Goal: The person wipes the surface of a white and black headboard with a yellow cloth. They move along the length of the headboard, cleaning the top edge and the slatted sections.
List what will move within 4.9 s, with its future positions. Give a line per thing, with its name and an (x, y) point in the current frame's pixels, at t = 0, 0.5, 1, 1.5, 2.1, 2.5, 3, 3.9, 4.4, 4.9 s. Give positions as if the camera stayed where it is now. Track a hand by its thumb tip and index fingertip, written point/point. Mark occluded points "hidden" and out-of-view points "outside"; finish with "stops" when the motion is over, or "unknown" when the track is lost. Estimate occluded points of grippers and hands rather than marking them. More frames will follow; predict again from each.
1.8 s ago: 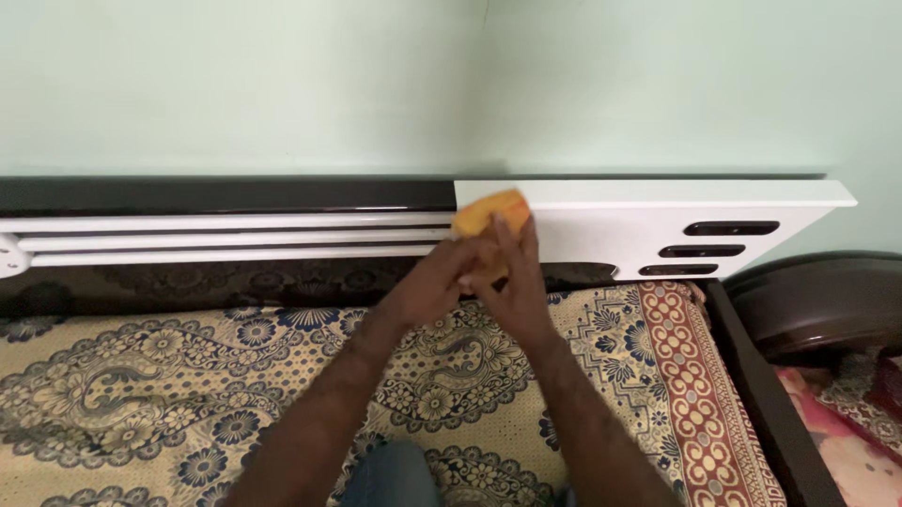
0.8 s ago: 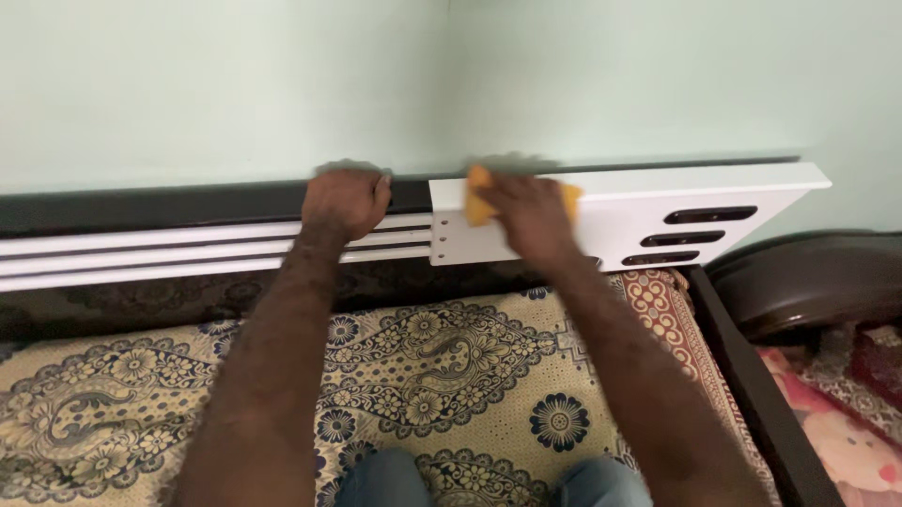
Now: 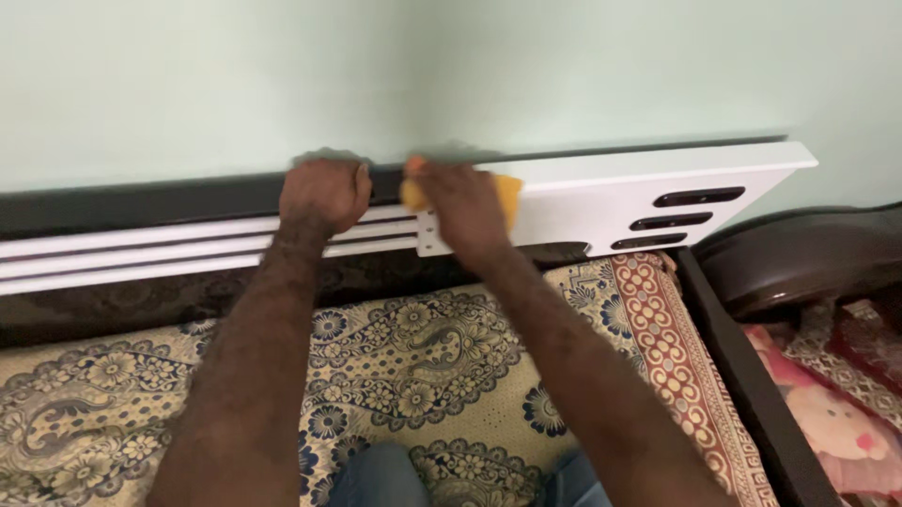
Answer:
yellow cloth: (465, 193) (617, 196) (426, 206) (615, 178) (532, 191) (428, 210) (460, 208) (572, 226) (430, 241) (466, 225)
left hand: (367, 169)/(356, 182) (365, 167)/(351, 185) (371, 166)/(357, 179) (364, 169)/(351, 186) (366, 167)/(353, 181) (376, 171)/(357, 177) (401, 203)/(362, 177) stops
right hand: (439, 197)/(412, 170) (603, 180)/(605, 163) (401, 205)/(384, 175) (591, 173)/(586, 156) (522, 186)/(520, 156) (432, 226)/(414, 194) (462, 221)/(469, 198) (579, 207)/(594, 203) (434, 237)/(445, 218) (475, 237)/(466, 218)

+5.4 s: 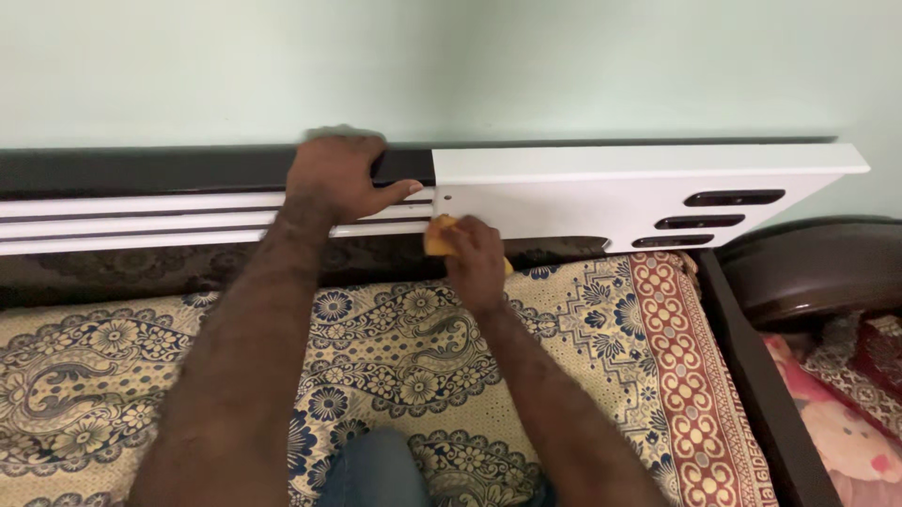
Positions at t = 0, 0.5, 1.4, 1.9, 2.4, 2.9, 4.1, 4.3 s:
yellow cloth: (447, 238) (439, 246) (410, 280) (414, 273) (543, 267) (577, 271) stops
left hand: (414, 189)/(372, 160) (413, 189)/(368, 158) (412, 191)/(367, 157) (413, 189)/(365, 160) (410, 188)/(368, 158) (406, 194)/(364, 165) (400, 197)/(355, 173) (399, 198)/(356, 169)
right hand: (454, 253)/(443, 229) (445, 258)/(433, 240) (419, 268)/(420, 246) (418, 282)/(416, 259) (554, 249)/(557, 242) (599, 252)/(607, 263) (603, 264)/(589, 256) (599, 258)/(583, 248)

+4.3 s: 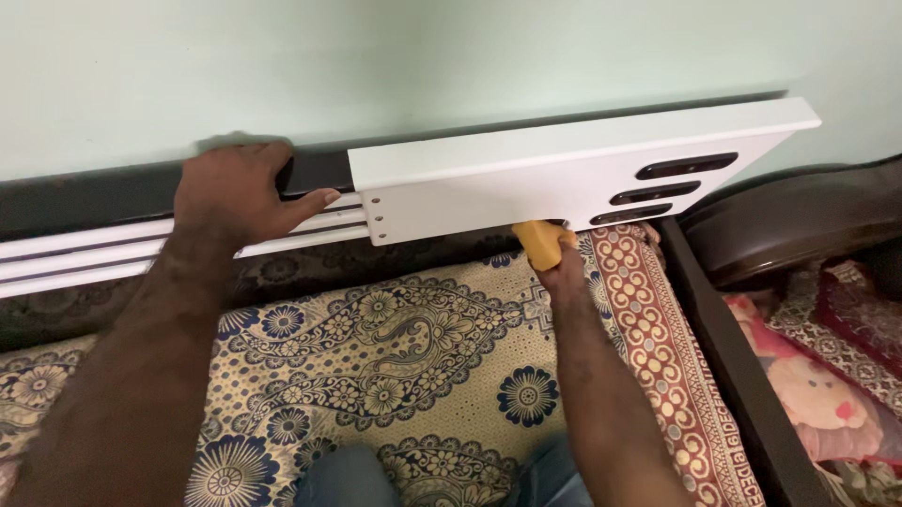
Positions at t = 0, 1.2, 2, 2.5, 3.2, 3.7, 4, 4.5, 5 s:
yellow cloth: (543, 242) (366, 271) (316, 258) (352, 288) (391, 279) (489, 259) (561, 251) (567, 261) (646, 239)
left hand: (333, 199)/(281, 169) (330, 190)/(281, 153) (332, 191)/(278, 155) (330, 192)/(279, 159) (328, 194)/(274, 166) (327, 194)/(276, 167) (324, 199)/(273, 172) (319, 209)/(269, 177) (307, 215)/(263, 191)
right hand: (565, 232)/(548, 223) (391, 254)/(386, 247) (331, 256)/(337, 240) (353, 270)/(347, 254) (389, 248)/(385, 251) (495, 223)/(480, 225) (569, 226)/(555, 222) (579, 235)/(560, 232) (668, 219)/(641, 211)

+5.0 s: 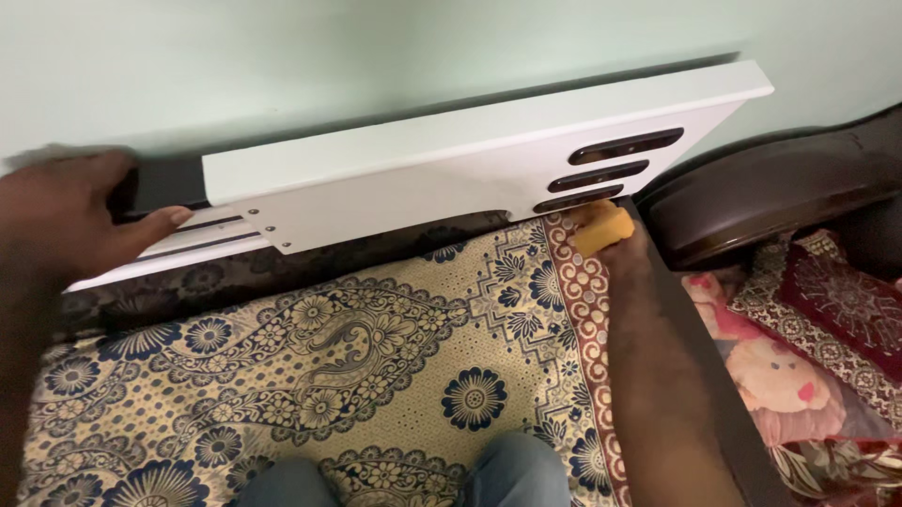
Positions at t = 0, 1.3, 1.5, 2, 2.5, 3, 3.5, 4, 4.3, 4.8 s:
yellow cloth: (600, 228) (396, 218) (421, 131) (449, 119) (409, 130) (497, 129) (625, 115) (712, 137) (735, 135) (718, 137)
left hand: (185, 221)/(130, 192) (199, 204)/(141, 169) (200, 196)/(143, 163) (191, 194)/(152, 134) (299, 192)/(286, 122) (344, 190)/(313, 141) (337, 195)/(300, 146) (327, 200)/(297, 149) stops
right hand: (623, 208)/(596, 198) (400, 209)/(413, 180) (448, 150)/(427, 120) (434, 145)/(408, 108) (417, 169)/(381, 128) (500, 169)/(505, 118) (612, 150)/(643, 110) (704, 142)/(703, 106) (733, 144)/(720, 111) (720, 141)/(716, 122)

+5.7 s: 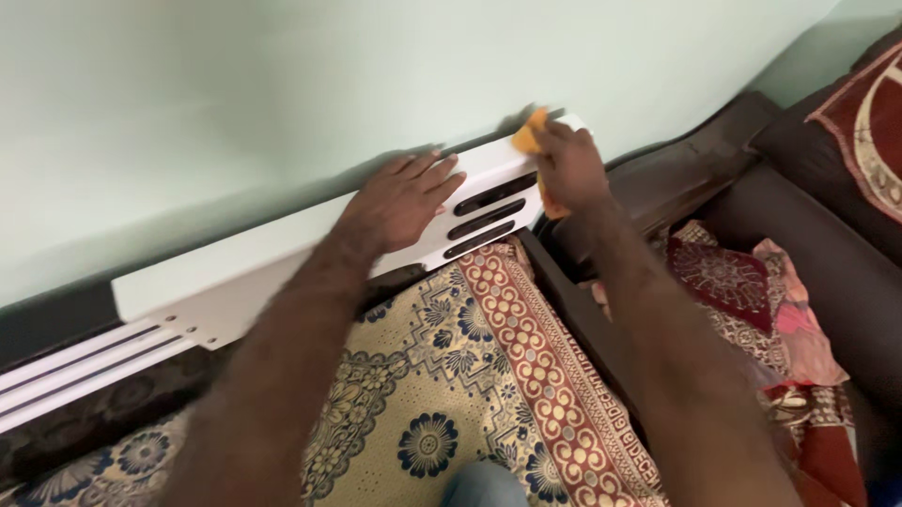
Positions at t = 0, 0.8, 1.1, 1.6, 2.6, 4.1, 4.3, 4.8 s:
yellow cloth: (538, 151) (585, 155) (539, 149) (572, 160) (525, 182) (514, 218) (555, 197) (546, 183)
left hand: (441, 213)/(457, 177) (444, 202)/(456, 166) (444, 203)/(456, 169) (446, 201)/(453, 167) (446, 199)/(455, 164) (451, 198)/(461, 162) (451, 197)/(465, 162) (435, 193)/(468, 163)
right hand: (545, 157)/(535, 130) (578, 153)/(573, 144) (538, 150)/(531, 134) (570, 171)/(547, 138) (549, 160)/(548, 170) (510, 237)/(493, 221) (564, 205)/(554, 187) (544, 192)/(553, 177)

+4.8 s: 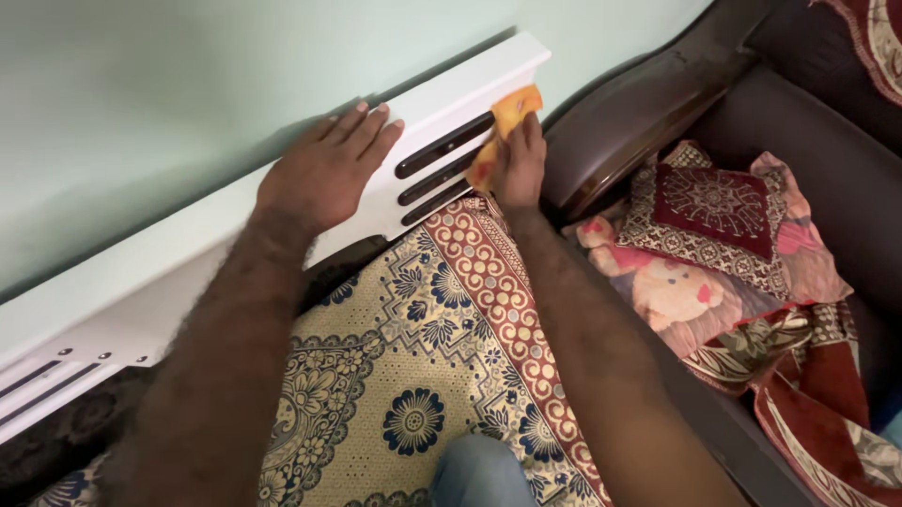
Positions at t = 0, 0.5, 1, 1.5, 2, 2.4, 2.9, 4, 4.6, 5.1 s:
yellow cloth: (505, 130) (493, 177) (438, 229) (377, 259) (398, 221) (514, 169) (453, 177) (473, 186) (445, 207) (416, 230)
left hand: (359, 163)/(393, 122) (359, 161)/(392, 118) (354, 164)/(389, 122) (352, 164)/(387, 123) (369, 161)/(379, 120) (370, 158)/(379, 119) (371, 160)/(379, 120) stops
right hand: (504, 141)/(512, 122) (496, 190)/(491, 179) (451, 209)/(447, 212) (394, 247)/(386, 242) (421, 195)/(399, 194) (523, 155)/(515, 146) (473, 159)/(477, 149) (482, 167)/(491, 153) (434, 214)/(460, 188) (405, 245)/(432, 210)

